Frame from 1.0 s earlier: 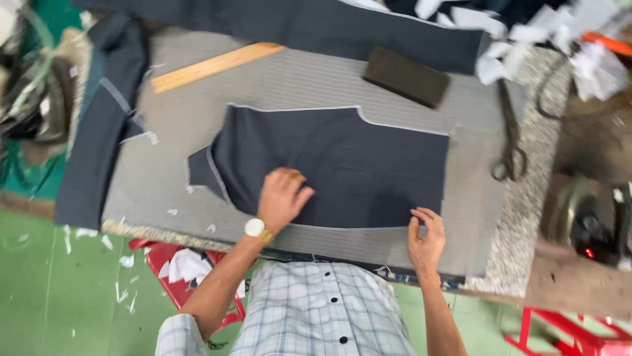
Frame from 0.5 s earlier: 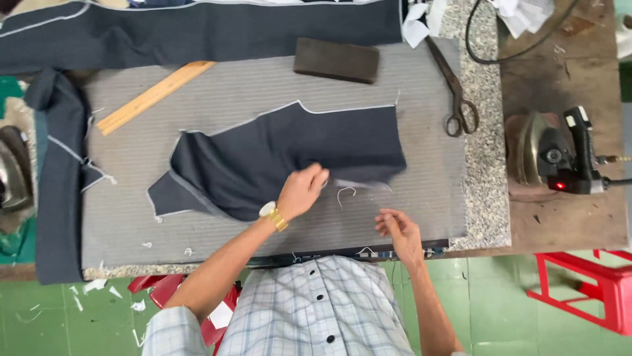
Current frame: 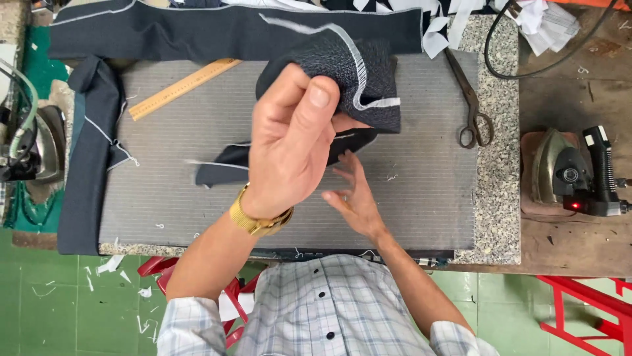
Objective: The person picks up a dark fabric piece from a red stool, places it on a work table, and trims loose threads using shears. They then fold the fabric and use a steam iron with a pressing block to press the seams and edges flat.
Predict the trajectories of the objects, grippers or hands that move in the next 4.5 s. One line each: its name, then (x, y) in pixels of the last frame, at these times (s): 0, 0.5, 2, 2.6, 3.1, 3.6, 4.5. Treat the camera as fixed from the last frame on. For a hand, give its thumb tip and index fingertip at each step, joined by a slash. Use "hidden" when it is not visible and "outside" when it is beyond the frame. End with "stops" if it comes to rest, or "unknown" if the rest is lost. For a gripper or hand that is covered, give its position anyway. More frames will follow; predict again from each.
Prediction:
dark navy trouser panel with white stitched edges: (326, 99) (300, 96) (291, 148) (279, 139) (251, 104) (262, 186) (271, 183)
left hand: (323, 90)/(312, 120) (161, 112)/(166, 92) (142, 189)/(143, 199) (126, 168)/(130, 171) (10, 161)/(21, 141) (110, 227)/(93, 219) (297, 188)/(284, 169)
right hand: (323, 194)/(348, 153) (328, 151)/(324, 149) (437, 171)/(434, 166) (468, 138)/(458, 122) (498, 126)/(487, 110) (429, 216)/(423, 204) (474, 132)/(472, 123)

